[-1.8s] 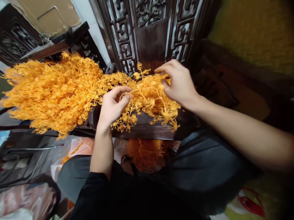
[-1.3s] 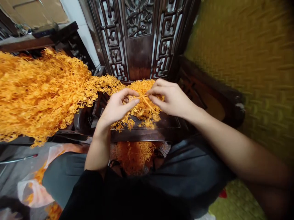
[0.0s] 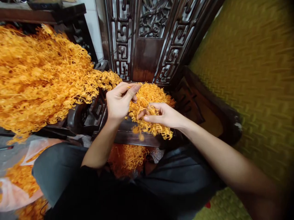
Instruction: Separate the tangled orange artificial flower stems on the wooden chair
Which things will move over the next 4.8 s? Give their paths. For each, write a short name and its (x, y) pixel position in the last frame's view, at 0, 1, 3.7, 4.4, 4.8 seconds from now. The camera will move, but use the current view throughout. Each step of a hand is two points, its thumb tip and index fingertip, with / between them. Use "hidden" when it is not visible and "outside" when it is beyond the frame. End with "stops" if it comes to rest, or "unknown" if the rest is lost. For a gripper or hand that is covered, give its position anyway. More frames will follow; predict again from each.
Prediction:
tangled bunch of orange artificial flower stems: (148, 117) (146, 116) hidden (143, 109) (135, 110)
left hand: (139, 84)/(141, 87) (145, 87)/(145, 90) unknown
right hand: (143, 120)/(147, 118) (147, 121)/(145, 96) (159, 98)/(163, 74) (148, 104)/(146, 105) (173, 85)/(171, 85)

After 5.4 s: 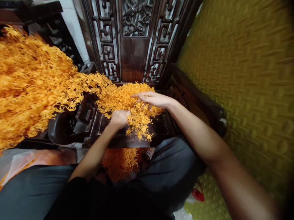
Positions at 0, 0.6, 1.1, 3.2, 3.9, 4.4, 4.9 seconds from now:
tangled bunch of orange artificial flower stems: (139, 121) (138, 119) (139, 118) (139, 127) (141, 123) (126, 105) (129, 104)
left hand: (132, 115)/(128, 117) (130, 116)/(127, 116) (127, 118)/(128, 117) (127, 122)/(127, 121) (129, 121)/(128, 119) (119, 104)/(117, 120) (127, 103)/(122, 118)
right hand: (138, 94)/(133, 97) (136, 95)/(137, 103) (142, 91)/(154, 98) (147, 92)/(145, 90) (155, 77)/(153, 82) (136, 98)/(133, 94) (140, 102)/(142, 104)

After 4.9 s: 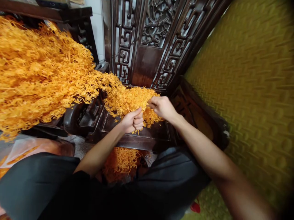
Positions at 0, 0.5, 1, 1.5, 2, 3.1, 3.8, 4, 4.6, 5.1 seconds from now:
tangled bunch of orange artificial flower stems: (140, 105) (141, 105) (142, 108) (143, 111) (140, 110) (138, 110) (142, 110) (139, 105) (140, 103) (141, 103)
left hand: (139, 104)/(133, 117) (142, 106)/(133, 117) (145, 110)/(137, 120) (145, 114)/(136, 122) (146, 110)/(137, 120) (143, 112)/(134, 120) (139, 111)/(130, 119) (140, 108)/(131, 118) (137, 107)/(127, 115) (141, 107)/(131, 116)
right hand: (150, 105)/(152, 107) (153, 101)/(149, 94) (154, 96)/(154, 96) (156, 89)/(152, 92) (139, 105)/(141, 103) (146, 89)/(143, 99) (157, 89)/(163, 97) (148, 95)/(149, 93) (164, 86)/(164, 94) (151, 94)/(149, 93)

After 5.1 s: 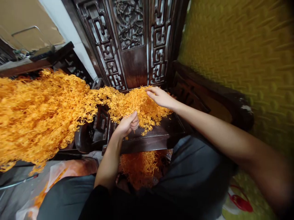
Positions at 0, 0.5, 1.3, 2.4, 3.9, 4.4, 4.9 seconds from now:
tangled bunch of orange artificial flower stems: (139, 106) (141, 112) (142, 115) (146, 123) (143, 119) (142, 121) (141, 123)
left hand: (137, 111)/(132, 122) (142, 111)/(138, 123) unknown
right hand: (146, 94)/(144, 93) (142, 109)/(146, 110) (146, 106)/(144, 104) (141, 123)/(140, 121) (145, 94)/(146, 95) (143, 118)/(136, 98) (134, 123)/(131, 118)

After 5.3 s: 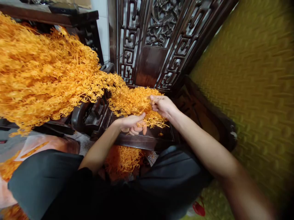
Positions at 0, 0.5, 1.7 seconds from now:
tangled bunch of orange artificial flower stems: (150, 119) (151, 132) (148, 134)
left hand: (146, 114)/(143, 135) (150, 126)/(143, 142) (145, 127)/(136, 142)
right hand: (152, 90)/(155, 97) (155, 93)/(150, 90) (163, 97)/(168, 103)

